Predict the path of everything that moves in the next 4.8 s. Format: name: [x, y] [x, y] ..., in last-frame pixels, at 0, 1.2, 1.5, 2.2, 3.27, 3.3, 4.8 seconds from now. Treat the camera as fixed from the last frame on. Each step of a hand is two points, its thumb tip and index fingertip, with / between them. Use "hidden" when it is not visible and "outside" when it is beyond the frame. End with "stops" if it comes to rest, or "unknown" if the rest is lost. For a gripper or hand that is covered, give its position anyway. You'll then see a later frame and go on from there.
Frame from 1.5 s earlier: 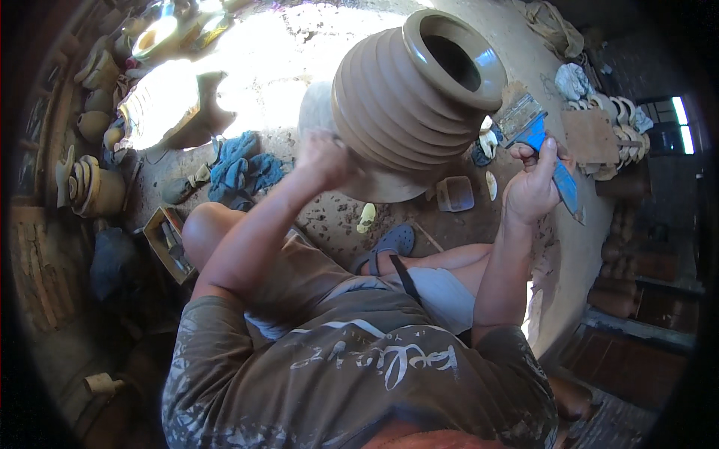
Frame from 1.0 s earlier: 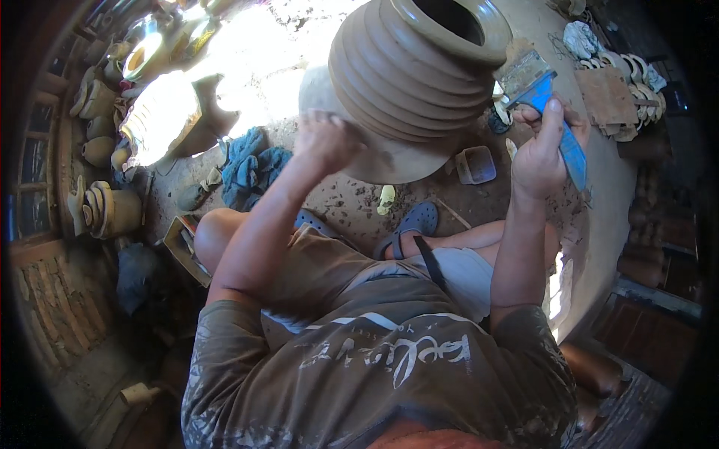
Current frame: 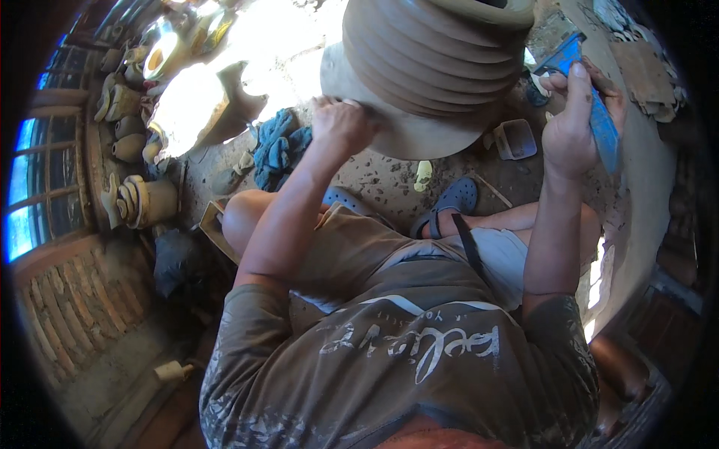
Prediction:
blue-handled paintbrush: [568, 56] [626, 63] [571, 55] hidden hidden hidden [536, 77]
large ribbed clay pot: [433, 47] [441, 23] [430, 23] [436, 30] [440, 30] [441, 30] [426, 34]
round pottery wheel: [402, 117] [423, 105] [422, 107] [425, 113] [421, 113] [421, 113] [402, 111]
left hand: [380, 126]/[351, 112] [378, 110]/[351, 84] [412, 156]/[369, 112] [381, 151]/[353, 92] [396, 152]/[359, 100] [396, 152]/[359, 100] [352, 125]/[359, 130]
right hand: [577, 71]/[580, 68] [650, 85]/[631, 57] [582, 55]/[567, 46] [486, 32]/[474, 22] [459, 30]/[444, 25] [458, 30]/[444, 25] [540, 95]/[542, 77]

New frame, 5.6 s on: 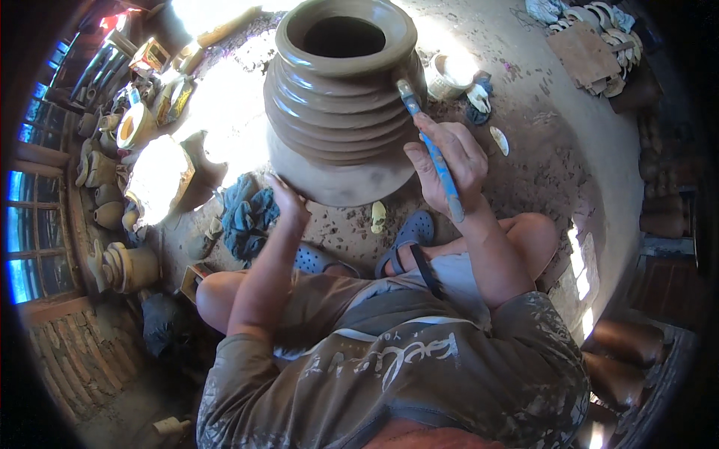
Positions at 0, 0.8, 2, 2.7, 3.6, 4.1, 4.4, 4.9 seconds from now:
blue-handled paintbrush: [418, 116] [396, 132] [548, 325] [549, 324] [446, 125] [431, 143] stops
large ribbed clay pot: [344, 85] [339, 83] [312, 83] [312, 83] [332, 83] [329, 85] [321, 86] [329, 92]
left hand: [269, 172]/[290, 169] [308, 190]/[347, 183] [342, 236]/[334, 237] [255, 175]/[265, 170] [362, 209]/[371, 216] [353, 203]/[362, 211] [278, 179]/[290, 176] [300, 186]/[311, 188]
right hand: [407, 147]/[421, 117] [387, 176]/[400, 146] [538, 322]/[537, 328] [533, 334]/[535, 340] [458, 135]/[454, 125] [437, 161]/[438, 149] [428, 163]/[435, 151] [440, 158]/[439, 148]

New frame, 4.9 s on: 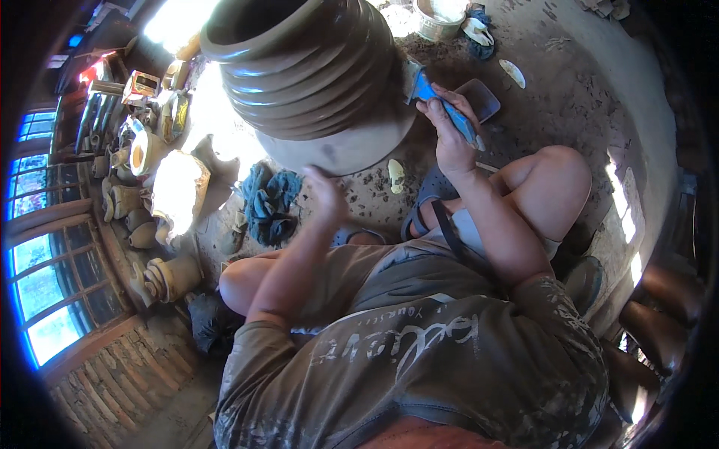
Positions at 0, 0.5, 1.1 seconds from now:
large ribbed clay pot: [303, 63] [283, 60] [310, 55]
left hand: [305, 162]/[320, 161] [310, 168]/[328, 165] [385, 171]/[400, 178]

